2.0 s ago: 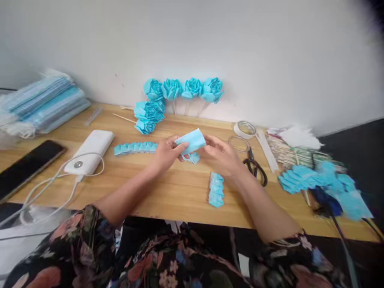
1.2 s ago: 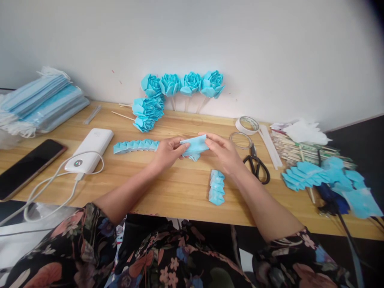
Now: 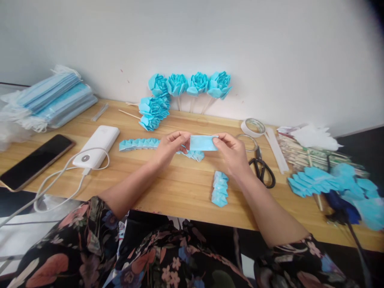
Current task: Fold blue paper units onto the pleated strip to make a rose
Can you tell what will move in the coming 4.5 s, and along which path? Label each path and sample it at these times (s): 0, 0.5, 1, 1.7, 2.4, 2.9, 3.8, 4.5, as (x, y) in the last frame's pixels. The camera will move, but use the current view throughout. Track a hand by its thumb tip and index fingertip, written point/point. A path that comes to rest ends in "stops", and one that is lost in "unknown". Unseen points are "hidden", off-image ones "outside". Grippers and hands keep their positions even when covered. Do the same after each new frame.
flat blue paper piece: (203, 143) (206, 139) (193, 144) (198, 147) (194, 138) (195, 145) (197, 147) (184, 179)
left hand: (190, 134)/(190, 141) (180, 123)/(186, 144) (193, 140)/(193, 139) (193, 130)/(197, 140) (191, 144)/(189, 134) (184, 131)/(184, 127) (198, 148)/(197, 156) (182, 176)/(185, 185)
right hand: (212, 139)/(212, 140) (217, 136)/(215, 136) (202, 150)/(196, 150) (208, 143)/(206, 149) (215, 145)/(215, 130) (210, 145)/(210, 145) (217, 139)/(213, 132) (226, 174)/(227, 176)

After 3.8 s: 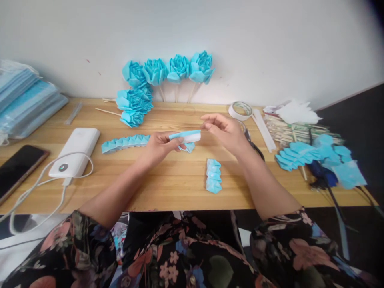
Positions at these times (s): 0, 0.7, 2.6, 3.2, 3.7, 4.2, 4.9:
flat blue paper piece: (185, 137) (176, 172) hidden (177, 165) stops
short blue pleated strip: (214, 176) (216, 173) (201, 154) (202, 156) stops
left hand: (187, 139)/(187, 146) (173, 169)/(177, 178) unknown
right hand: (205, 126)/(200, 120) (219, 160)/(219, 162) (197, 144)/(195, 147) (197, 145)/(194, 148) (198, 142)/(194, 145) (198, 146)/(194, 146) (198, 146)/(190, 152)

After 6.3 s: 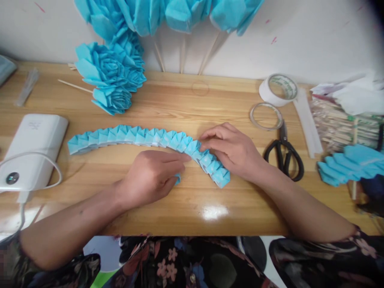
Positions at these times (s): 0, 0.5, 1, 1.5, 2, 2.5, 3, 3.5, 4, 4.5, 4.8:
flat blue paper piece: (178, 178) (179, 178) (179, 179) (181, 181) (182, 182) (182, 183) (184, 187) (184, 187) (188, 192) (186, 192) (190, 202)
left hand: (171, 170)/(180, 178) (173, 168)/(181, 177) (173, 170)/(182, 177) (178, 170)/(182, 178) (177, 171)/(181, 179) (176, 177)/(183, 185) (178, 179)/(182, 189) (178, 178)/(184, 189) (183, 184)/(189, 194) (180, 183)/(184, 192) (185, 194)/(186, 204)
right hand: (211, 145)/(200, 152) (218, 142)/(204, 149) (212, 145)/(204, 155) (216, 144)/(204, 152) (221, 142)/(205, 149) (212, 146)/(201, 156) (223, 147)/(209, 158) (230, 143)/(216, 154) (223, 157)/(212, 168) (239, 152)/(223, 161) (241, 168)/(220, 173)

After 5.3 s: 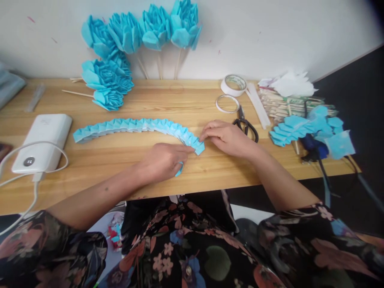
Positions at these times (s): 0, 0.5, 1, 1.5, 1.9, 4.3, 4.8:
flat blue paper piece: (179, 168) (179, 167) (175, 174) (171, 131) (172, 132) (211, 163) (205, 164)
short blue pleated strip: (193, 142) (194, 140) (181, 134) (196, 124) (206, 117) stops
long blue pleated strip: (130, 126) (130, 126) (131, 125) (145, 121) (154, 121) stops
left hand: (178, 160)/(180, 168) (177, 161)/(181, 170) (175, 168)/(179, 180) (167, 134)/(174, 135) (171, 131)/(171, 138) (90, 121)/(103, 115) (87, 124)/(98, 111)
right hand: (213, 136)/(200, 142) (208, 139)/(200, 134) (178, 141)/(171, 121) (182, 128)/(175, 108) (177, 133)/(171, 122) (213, 152)/(214, 157) (195, 151)/(200, 161)

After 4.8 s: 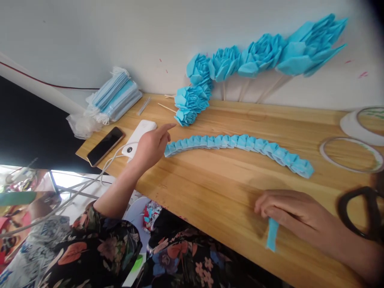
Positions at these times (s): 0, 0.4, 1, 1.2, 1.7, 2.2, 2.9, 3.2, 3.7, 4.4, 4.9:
left hand: (165, 136)/(175, 126) (174, 135)/(183, 125) (187, 130)/(195, 120) (189, 129)/(197, 119) (202, 129)/(211, 120) (211, 129)/(221, 119) (225, 128)/(236, 119) (232, 125)/(244, 116) (245, 128)/(255, 121) (264, 129)/(278, 120) (280, 134)/(292, 129)

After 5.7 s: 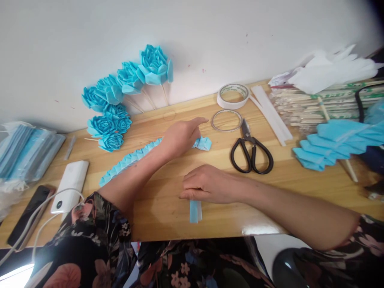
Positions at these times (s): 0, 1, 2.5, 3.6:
flat blue paper piece: (195, 210) (177, 163) (162, 159) (165, 149)
left hand: (195, 129)/(206, 120) (163, 155)/(172, 160) (159, 162)/(158, 168) (142, 150)/(165, 165)
right hand: (179, 197)/(199, 198) (183, 161)/(180, 159) (164, 153)/(161, 140) (173, 146)/(172, 147)

